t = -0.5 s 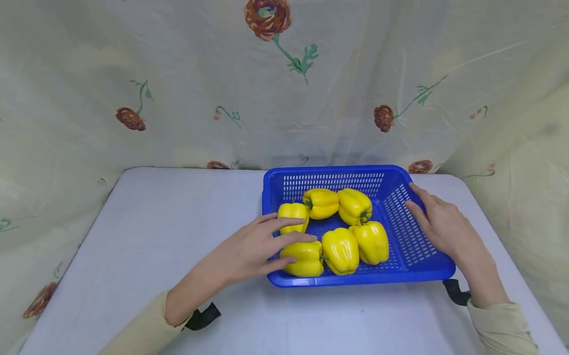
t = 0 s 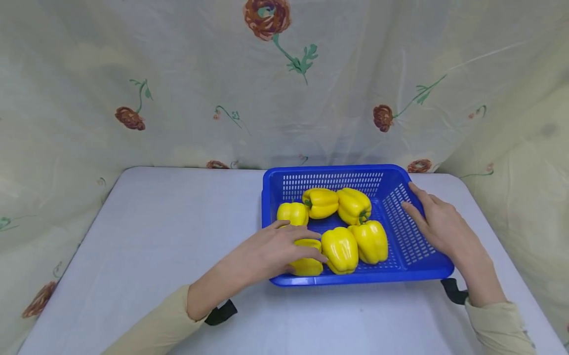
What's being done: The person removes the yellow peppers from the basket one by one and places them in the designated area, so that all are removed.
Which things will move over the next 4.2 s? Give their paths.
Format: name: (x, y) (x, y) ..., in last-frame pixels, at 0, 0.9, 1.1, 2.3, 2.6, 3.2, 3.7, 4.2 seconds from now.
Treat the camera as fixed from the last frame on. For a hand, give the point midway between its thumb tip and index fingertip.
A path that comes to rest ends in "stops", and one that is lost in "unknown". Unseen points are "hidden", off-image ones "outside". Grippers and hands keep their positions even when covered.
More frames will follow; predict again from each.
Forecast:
yellow bell pepper: (305, 257) (309, 254) (310, 254) (311, 252) (312, 250) (303, 224) (265, 194) (231, 193)
left hand: (318, 256) (319, 251) (320, 249) (324, 247) (322, 245) (312, 224) (276, 196) (245, 191)

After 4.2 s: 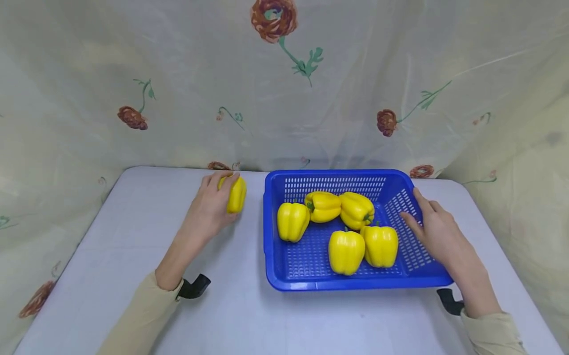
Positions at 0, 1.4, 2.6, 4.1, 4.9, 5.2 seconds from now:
left hand: (247, 193) (253, 198) (263, 192) (312, 226) (307, 217) (306, 217)

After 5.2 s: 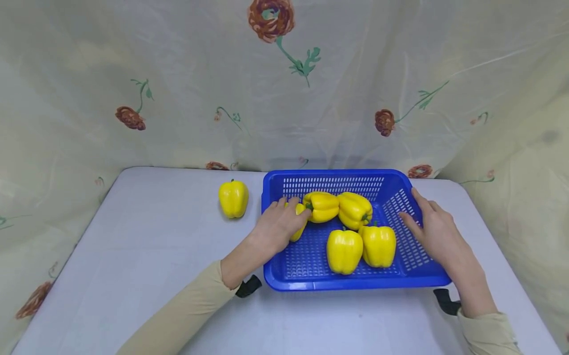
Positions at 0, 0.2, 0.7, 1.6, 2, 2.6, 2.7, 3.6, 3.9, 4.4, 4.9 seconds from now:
yellow bell pepper: (295, 221) (296, 223) (293, 215) (233, 201) (195, 197) (206, 202) stops
left hand: (304, 217) (306, 222) (302, 216) (246, 201) (212, 197) (220, 199) (222, 198) (223, 197) (224, 198) (230, 195) (259, 188)

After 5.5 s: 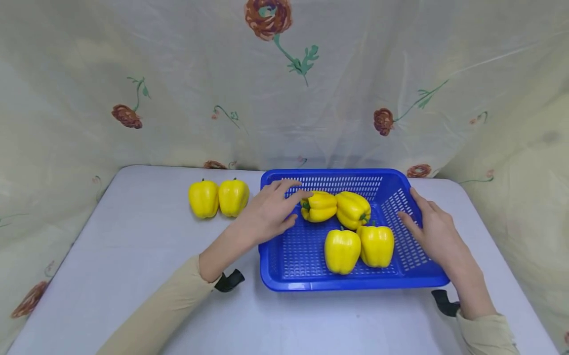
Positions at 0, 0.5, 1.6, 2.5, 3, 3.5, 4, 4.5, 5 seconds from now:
yellow bell pepper: (318, 206) (319, 206) (317, 218) (309, 223) (306, 226) (307, 225) (306, 226) (301, 213) (288, 199)
left hand: (309, 204) (317, 211) (322, 218) (322, 225) (318, 226) (318, 223) (317, 224) (312, 214) (298, 202)

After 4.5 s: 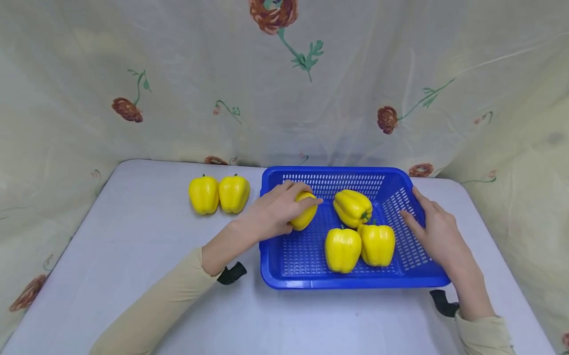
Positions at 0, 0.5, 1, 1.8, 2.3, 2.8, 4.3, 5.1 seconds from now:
yellow bell pepper: (302, 211) (289, 197) (260, 187) (193, 181) (176, 186) (172, 197) (177, 196) (178, 194)
left hand: (313, 212) (300, 199) (271, 188) (210, 181) (191, 185) (187, 195) (195, 194) (208, 191)

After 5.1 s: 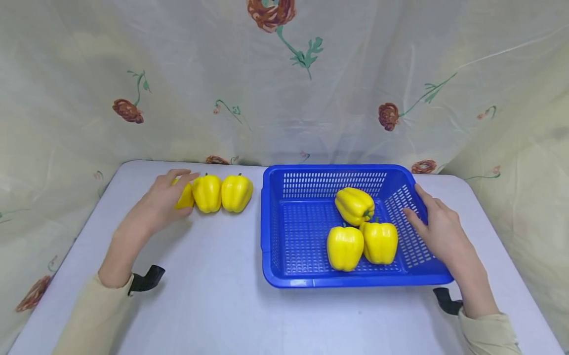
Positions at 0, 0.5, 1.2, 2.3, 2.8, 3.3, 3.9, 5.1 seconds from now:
yellow bell pepper: (345, 248) (345, 248) (345, 248) (348, 248) (337, 245) (334, 243) (329, 242) (294, 200)
left hand: (209, 191) (262, 194) (332, 230) (357, 253) (349, 247) (351, 237) (344, 237) (307, 207)

